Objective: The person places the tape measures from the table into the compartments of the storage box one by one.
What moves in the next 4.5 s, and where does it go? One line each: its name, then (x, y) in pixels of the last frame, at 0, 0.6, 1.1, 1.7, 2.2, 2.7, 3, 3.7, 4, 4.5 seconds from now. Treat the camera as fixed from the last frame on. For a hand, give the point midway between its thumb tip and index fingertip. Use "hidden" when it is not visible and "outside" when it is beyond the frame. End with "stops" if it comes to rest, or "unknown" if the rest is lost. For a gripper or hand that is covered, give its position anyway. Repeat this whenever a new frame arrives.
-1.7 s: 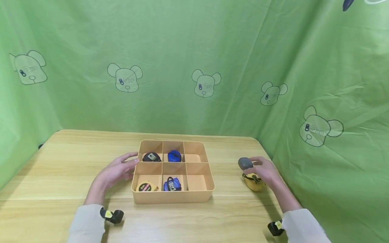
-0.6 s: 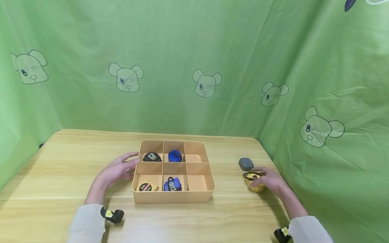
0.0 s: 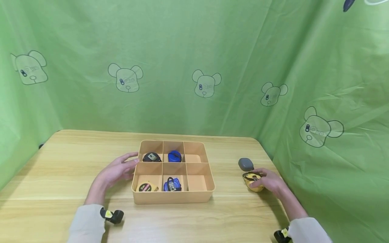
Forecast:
yellow tape measure with black strap: (253, 182) (254, 181) (254, 182) (254, 182) (254, 180) (255, 179) (254, 177) (253, 172) (251, 169) (247, 165)
right hand: (260, 178) (260, 179) (261, 179) (260, 179) (261, 176) (261, 175) (260, 173) (260, 168) (258, 166) (253, 163)

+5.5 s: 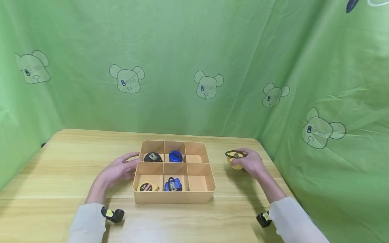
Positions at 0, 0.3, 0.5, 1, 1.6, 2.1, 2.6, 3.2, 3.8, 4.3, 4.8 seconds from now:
yellow tape measure with black strap: (236, 159) (232, 156) (230, 154) (222, 150) (212, 147) (204, 147) (199, 147) (195, 149) (194, 152) stops
right hand: (242, 157) (238, 153) (236, 152) (228, 148) (220, 146) (212, 146) (208, 147) (202, 150) (202, 151) stops

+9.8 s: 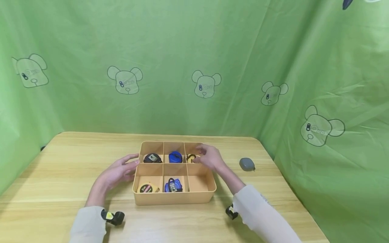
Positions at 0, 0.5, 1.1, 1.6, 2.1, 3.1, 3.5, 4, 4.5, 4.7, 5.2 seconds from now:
right hand: (204, 153) (207, 150) (218, 148) (228, 148) (238, 148) (253, 153) (255, 157) (255, 160) stops

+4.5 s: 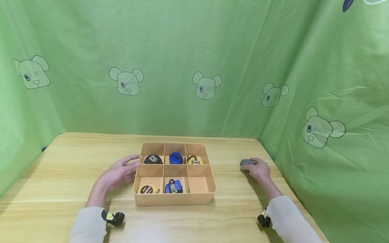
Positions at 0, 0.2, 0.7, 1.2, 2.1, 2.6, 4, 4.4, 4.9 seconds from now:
gray tape measure: (247, 165) (247, 165) (247, 166) (246, 165) (241, 163) (238, 161) (228, 156) (223, 155) (217, 156)
right hand: (256, 162) (256, 162) (255, 162) (255, 163) (249, 161) (246, 158) (236, 153) (230, 152) (225, 153)

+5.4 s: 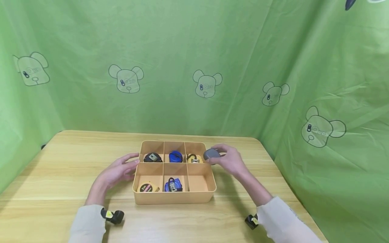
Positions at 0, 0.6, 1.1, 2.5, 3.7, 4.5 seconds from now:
gray tape measure: (211, 156) (204, 161) (201, 165) (199, 175) (197, 178) (197, 179)
right hand: (219, 154) (211, 159) (208, 163) (205, 174) (203, 177) (205, 179)

